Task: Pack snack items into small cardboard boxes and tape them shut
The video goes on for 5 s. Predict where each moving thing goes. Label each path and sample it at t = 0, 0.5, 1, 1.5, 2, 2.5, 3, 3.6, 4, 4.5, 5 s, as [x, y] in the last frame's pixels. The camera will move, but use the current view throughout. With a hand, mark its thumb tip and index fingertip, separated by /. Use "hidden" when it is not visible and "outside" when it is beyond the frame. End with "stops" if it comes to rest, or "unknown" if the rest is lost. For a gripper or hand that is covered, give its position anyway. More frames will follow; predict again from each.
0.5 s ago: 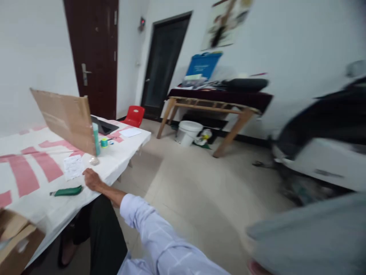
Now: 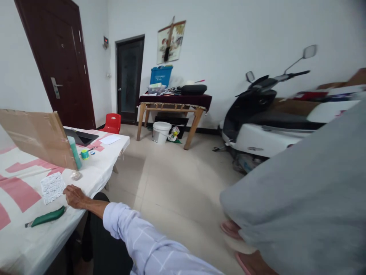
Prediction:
small plastic-wrapped snack: [75, 176] [75, 176] [75, 176] [75, 176] [75, 176] [75, 176] [75, 176] [77, 181] [77, 184] [77, 189] [77, 189]
right hand: [68, 197]/[64, 196] [68, 191]/[64, 194] outside outside outside outside outside [62, 191]/[63, 194] [78, 181]/[78, 181] [76, 187]/[78, 185] [76, 188]/[78, 184]

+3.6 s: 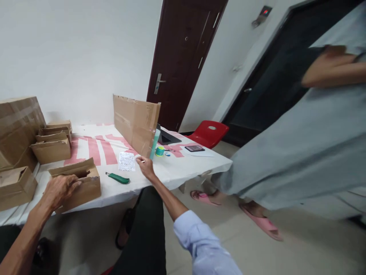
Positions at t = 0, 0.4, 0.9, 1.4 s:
right hand: [135, 159]/[134, 162] [146, 161]/[146, 162] [142, 164]/[144, 164] [142, 165]/[144, 163]

